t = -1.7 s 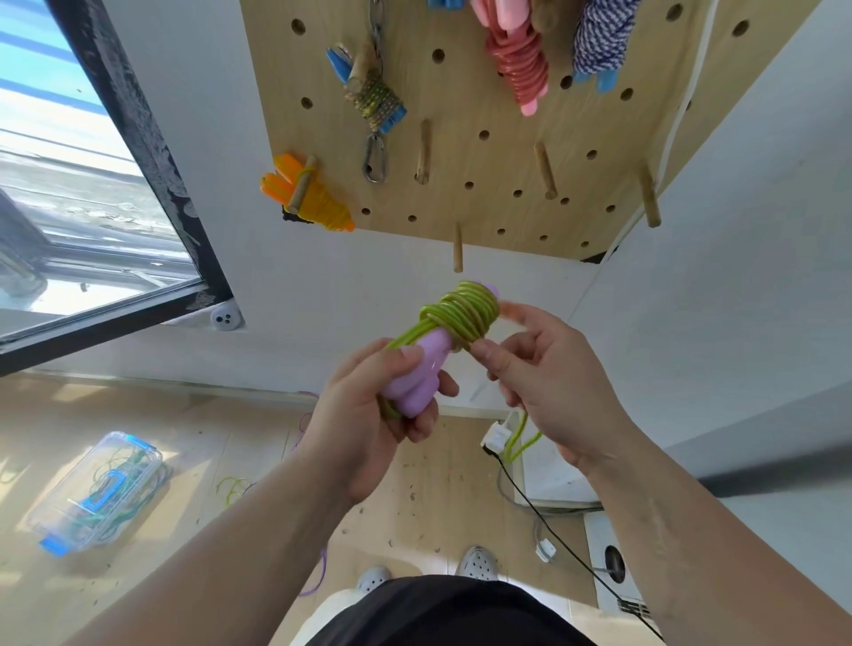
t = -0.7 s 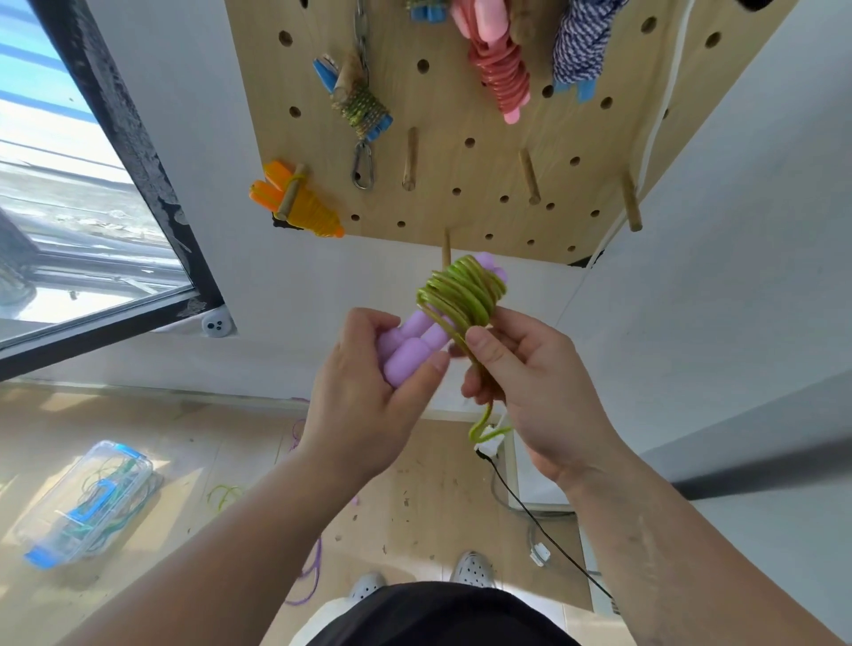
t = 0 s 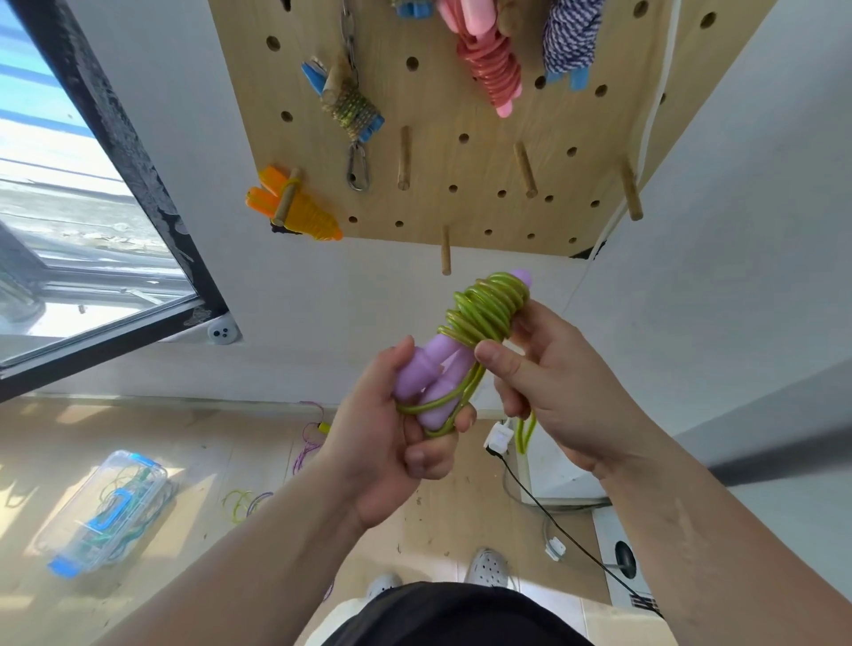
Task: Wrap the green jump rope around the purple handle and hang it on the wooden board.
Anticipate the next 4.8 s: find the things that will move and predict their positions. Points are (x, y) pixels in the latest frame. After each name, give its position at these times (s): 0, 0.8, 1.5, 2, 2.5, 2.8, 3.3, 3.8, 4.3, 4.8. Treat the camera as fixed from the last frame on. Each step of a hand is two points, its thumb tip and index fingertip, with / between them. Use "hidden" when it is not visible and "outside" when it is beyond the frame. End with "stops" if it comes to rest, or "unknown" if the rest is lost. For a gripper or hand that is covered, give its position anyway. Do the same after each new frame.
green jump rope with purple handles: (466, 337) (465, 321) (470, 332) (619, 358) (795, 399) (807, 410) (775, 437) (784, 504) (715, 527) (774, 602)
left hand: (417, 342)/(475, 365) (438, 386)/(423, 335) (467, 393)/(440, 357) (609, 415)/(560, 382) (801, 458)/(711, 421) (828, 454)/(755, 436) (757, 437)/(784, 492) (845, 423)/(750, 465) (667, 385)/(723, 473) unknown
right hand: (474, 341)/(473, 317) (484, 340)/(467, 322) (522, 390)/(528, 407) (676, 372)/(668, 402) (838, 450)/(789, 456) (839, 435)/(835, 412) (775, 415)/(836, 469) (727, 474)/(788, 519) (786, 488)/(765, 497) (765, 494)/(807, 490)

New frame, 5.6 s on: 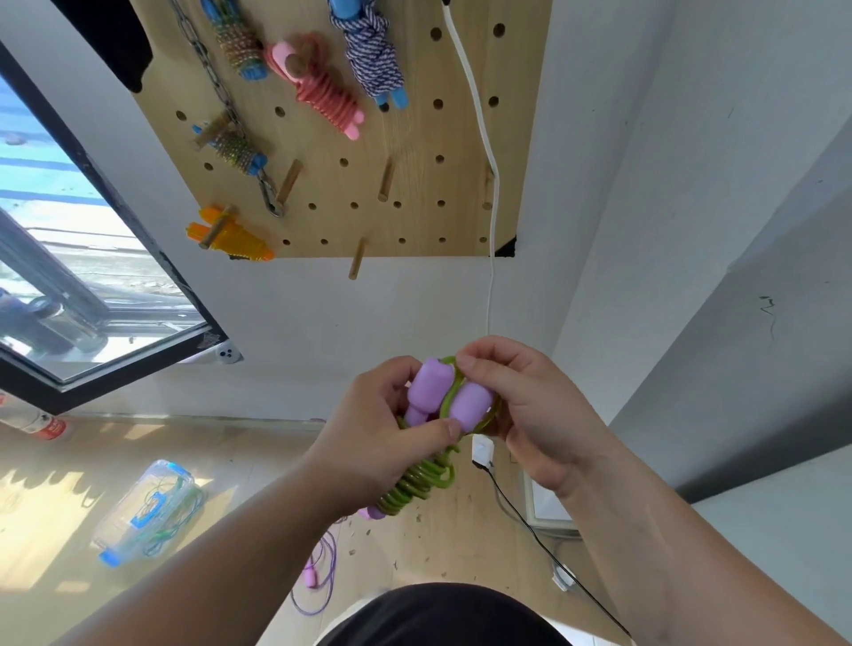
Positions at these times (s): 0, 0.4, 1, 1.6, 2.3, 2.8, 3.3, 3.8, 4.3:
green jump rope with purple handles: (423, 446) (418, 434) (420, 445) (426, 434) (416, 418) (421, 417) (413, 426) (370, 398) (265, 338)
left hand: (461, 424)/(449, 395) (441, 393)/(444, 383) (448, 416)/(443, 401) (449, 400)/(448, 377) (432, 367)/(435, 356) (422, 347)/(423, 384) (425, 346)/(421, 381) (361, 319)/(363, 349) (252, 292)/(252, 298)
right hand: (454, 362)/(455, 365) (455, 355)/(452, 360) (437, 393)/(463, 404) (476, 346)/(449, 375) (474, 351)/(440, 385) (421, 369)/(424, 379) (402, 410)/(411, 400) (351, 364)/(361, 357) (265, 282)/(260, 300)

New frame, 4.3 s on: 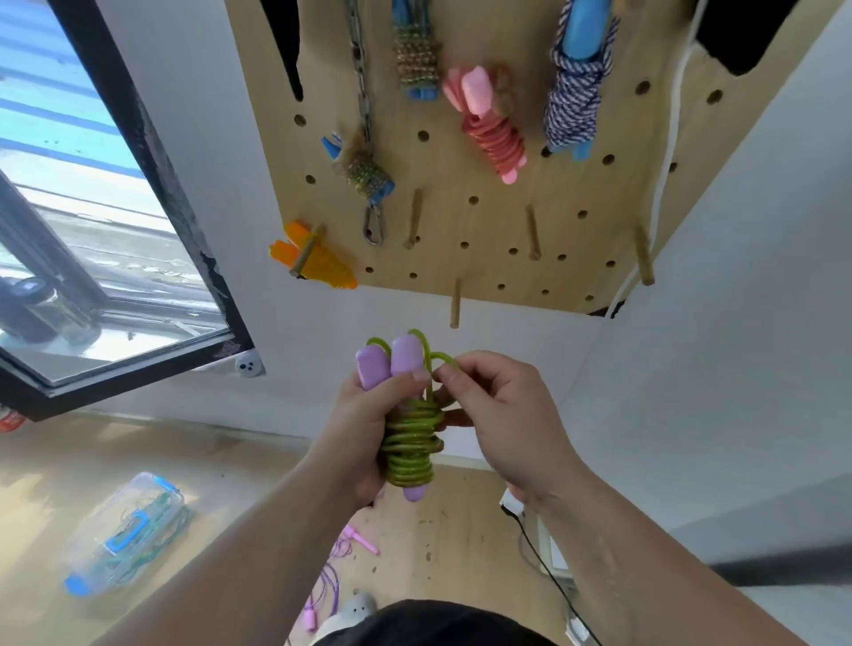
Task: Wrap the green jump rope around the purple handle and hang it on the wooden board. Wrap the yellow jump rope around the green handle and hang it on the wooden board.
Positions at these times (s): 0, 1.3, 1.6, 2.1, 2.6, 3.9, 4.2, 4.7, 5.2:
green jump rope with purple handles: (409, 420) (409, 291) (412, 287) (411, 243) stops
left hand: (436, 382)/(421, 381) (390, 267)/(381, 268) (390, 260)/(382, 263) (404, 231)/(394, 245) (412, 227)/(388, 241) (206, 531)/(202, 542) (149, 535)/(147, 543) (210, 550)/(203, 550) (242, 555)/(238, 539)
right hand: (447, 368)/(438, 388) (410, 245)/(422, 241) (421, 234)/(423, 232) (418, 191)/(421, 196) (434, 200)/(433, 225) (299, 488)/(306, 490) (239, 512)/(246, 515) (248, 535)/(258, 532) (257, 544)/(266, 540)

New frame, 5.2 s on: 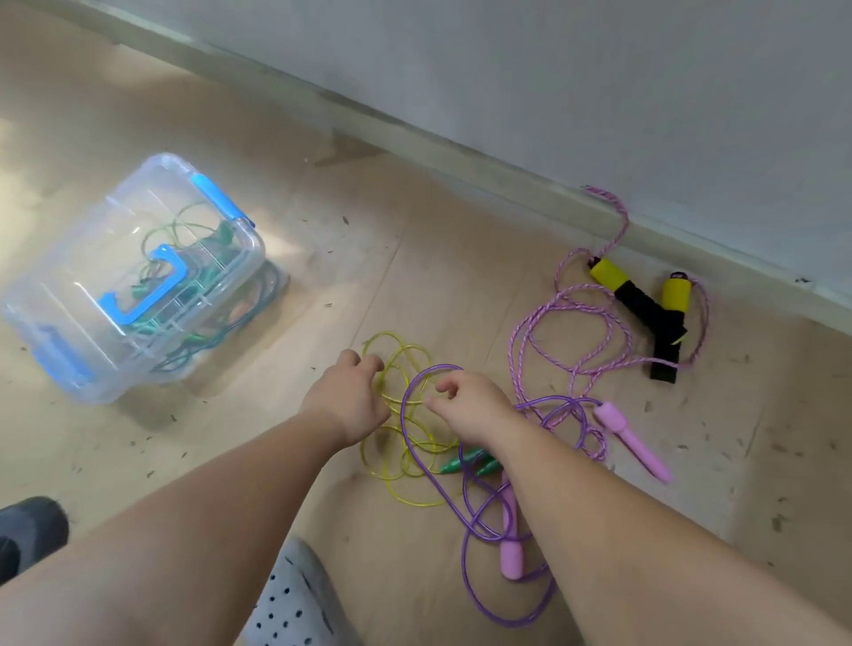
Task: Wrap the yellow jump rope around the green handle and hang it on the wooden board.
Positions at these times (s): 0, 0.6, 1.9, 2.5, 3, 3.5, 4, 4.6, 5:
left hand: (389, 408)/(378, 367) (371, 402)/(376, 401) unknown
right hand: (426, 399)/(436, 389) (430, 425)/(446, 410) unknown

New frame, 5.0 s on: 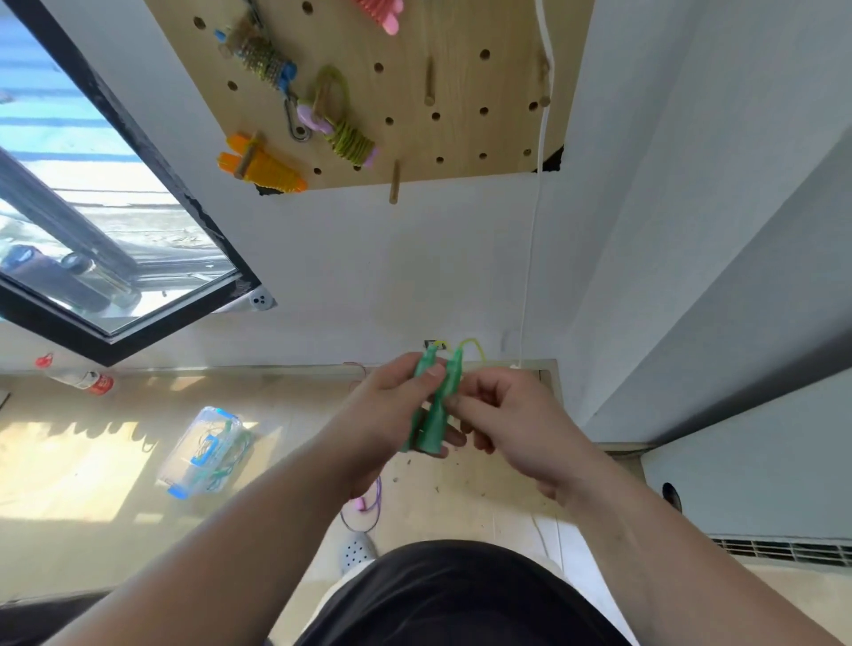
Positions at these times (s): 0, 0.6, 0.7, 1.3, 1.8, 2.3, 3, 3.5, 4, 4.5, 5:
yellow jump rope with green handles: (433, 402) (435, 411) (432, 417) (379, 343) (395, 359) (413, 359) (449, 404) (460, 387) (457, 384) (473, 384) (464, 443)
left hand: (439, 367)/(457, 379) (450, 446)/(432, 429) (441, 446)/(420, 432) (407, 371)/(385, 358) (414, 332)/(420, 356) (405, 316)/(443, 331) (476, 422)/(451, 388) (482, 404)/(462, 385) (471, 398)/(446, 388) (465, 394)/(454, 401) (458, 456)/(446, 442)
right hand: (446, 396)/(455, 414) (487, 400)/(499, 429) (492, 383)/(518, 419) (459, 367)/(459, 405) (426, 385)/(429, 418) (442, 368)/(421, 377) (457, 392)/(454, 403) (485, 370)/(463, 345) (494, 382)/(491, 397) (512, 401)/(505, 414) (481, 413)/(508, 414)

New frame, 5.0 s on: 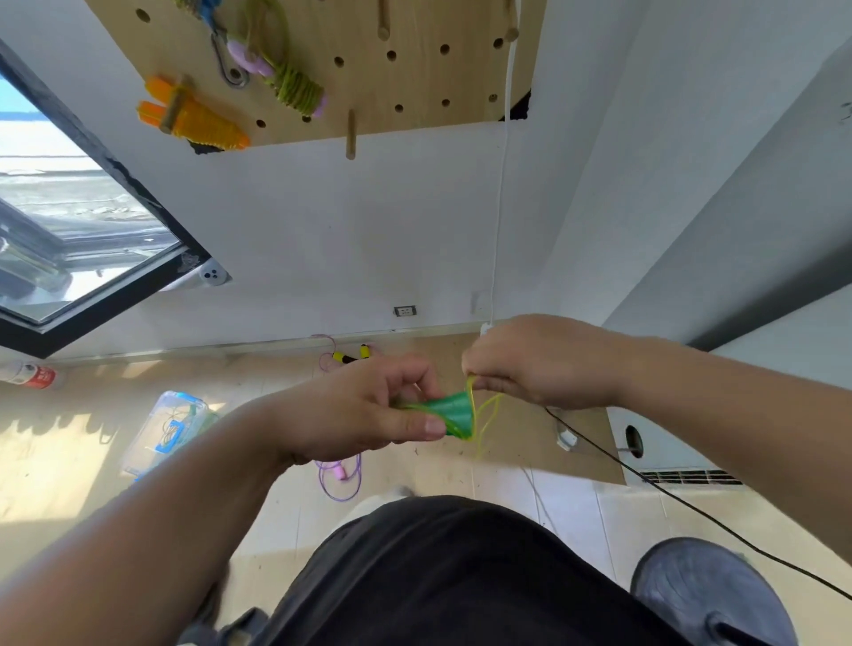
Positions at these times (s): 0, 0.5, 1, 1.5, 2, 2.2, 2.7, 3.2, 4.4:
yellow jump rope with green handles: (449, 413) (344, 323) (305, 366) (303, 356) (297, 270) (302, 258) (335, 358) (302, 295) (330, 339)
left hand: (445, 429)/(430, 414) (344, 334)/(328, 327) (279, 375)/(290, 368) (281, 373)/(300, 348) (314, 282)/(287, 289) (295, 260)/(277, 278) (326, 378)/(307, 356) (317, 304)/(290, 316) (323, 357)/(313, 337)
right hand: (464, 380)/(491, 379) (400, 338)/(427, 344) (339, 329)/(368, 334) (325, 308)/(345, 328) (321, 287)/(330, 320) (351, 285)/(337, 303) (350, 329)/(351, 336) (318, 300)/(309, 297) (330, 309)/(332, 316)

